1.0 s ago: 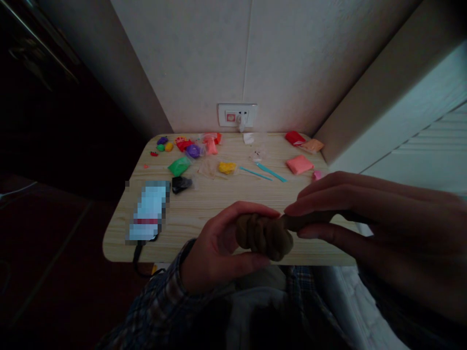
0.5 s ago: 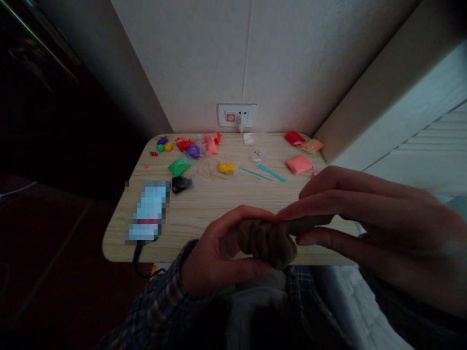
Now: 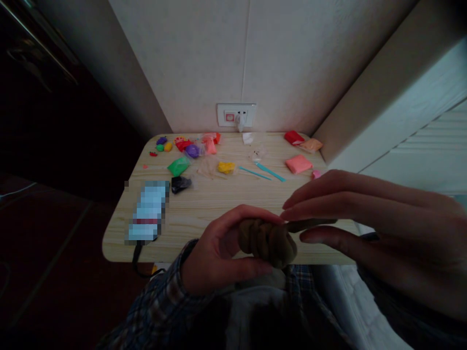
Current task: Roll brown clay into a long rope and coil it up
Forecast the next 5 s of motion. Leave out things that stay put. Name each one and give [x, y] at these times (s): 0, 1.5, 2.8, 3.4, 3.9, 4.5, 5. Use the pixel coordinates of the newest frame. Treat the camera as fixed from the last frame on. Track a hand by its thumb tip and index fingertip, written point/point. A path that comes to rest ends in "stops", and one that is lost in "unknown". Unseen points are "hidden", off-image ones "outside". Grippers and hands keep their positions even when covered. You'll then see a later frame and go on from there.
brown clay rope: [269, 241] [245, 214] [243, 214] [244, 219] stops
left hand: [281, 279]/[280, 224] [249, 227]/[250, 205] [253, 218]/[255, 211] [254, 214]/[256, 217] [256, 215]/[258, 215] [255, 213]/[257, 217] [258, 214]/[260, 212]
right hand: [309, 233]/[285, 225] [256, 211]/[252, 211] [254, 212]/[251, 212] [252, 213]/[253, 213] [254, 209]/[253, 210] [258, 207]/[258, 206] [259, 199]/[262, 204]

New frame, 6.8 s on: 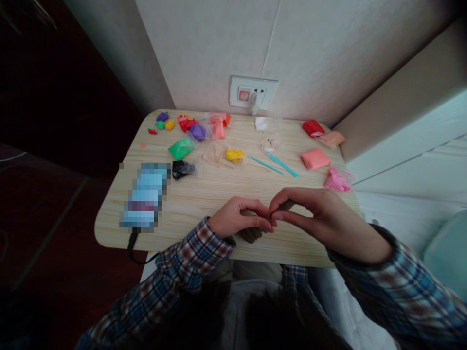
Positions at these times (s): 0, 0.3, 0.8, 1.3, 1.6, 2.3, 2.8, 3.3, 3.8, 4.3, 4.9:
brown clay rope: [253, 228] [255, 229] [257, 232] [256, 233] [257, 233] [258, 234] [265, 222] [277, 237] [282, 240] [289, 236] [290, 238]
left hand: [277, 229]/[273, 230] [281, 230]/[278, 231] [281, 223]/[277, 225] [279, 223]/[273, 223] [283, 225]/[276, 225] [285, 220]/[282, 220] [280, 238]/[282, 214] [298, 266]/[286, 204] [304, 267]/[293, 223] [316, 269]/[304, 225] [321, 269]/[310, 227]
right hand: [271, 217]/[270, 218] [268, 220]/[271, 223] [273, 216]/[277, 217] [280, 213]/[278, 213] [283, 209]/[282, 219] [285, 217]/[276, 214] [299, 207]/[299, 199] [294, 245]/[291, 233] [337, 247]/[346, 230] [324, 242]/[334, 236] [338, 240]/[337, 233]

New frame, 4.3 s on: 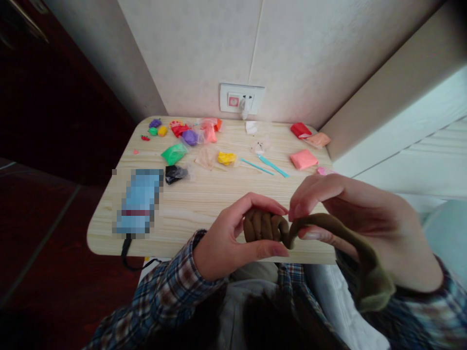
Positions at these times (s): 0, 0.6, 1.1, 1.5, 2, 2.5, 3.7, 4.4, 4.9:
brown clay rope: [267, 227] [268, 229] [266, 221] [268, 221] [270, 223] [269, 229] [276, 230] stops
left hand: [291, 255]/[282, 217] [297, 256]/[288, 219] [293, 246]/[281, 204] [293, 244]/[287, 207] [301, 249]/[284, 188] [289, 250]/[292, 210] [305, 259]/[300, 219] [305, 264]/[298, 219] [302, 264]/[293, 207]
right hand: [294, 229]/[302, 223] [305, 226]/[302, 219] [329, 234]/[335, 232] [322, 229]/[330, 222] [313, 230]/[331, 219] [338, 241]/[329, 222] [305, 227]/[317, 229] [320, 235]/[322, 230] [311, 238]/[312, 234]

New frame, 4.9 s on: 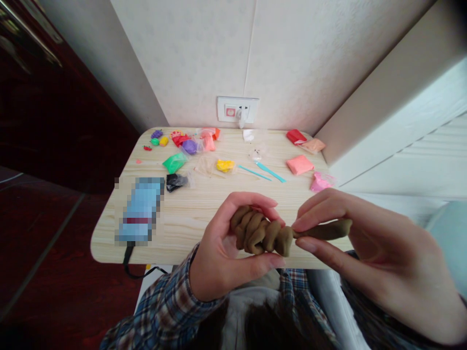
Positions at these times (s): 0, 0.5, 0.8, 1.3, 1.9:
left hand: [287, 265]/[277, 214] [288, 272]/[272, 215] [287, 255]/[276, 211] [289, 248]/[277, 212] [286, 248]/[277, 210]
right hand: [294, 242]/[295, 237] [297, 259]/[300, 242] [328, 256]/[316, 246] [322, 261]/[310, 248] [302, 251]/[311, 259]

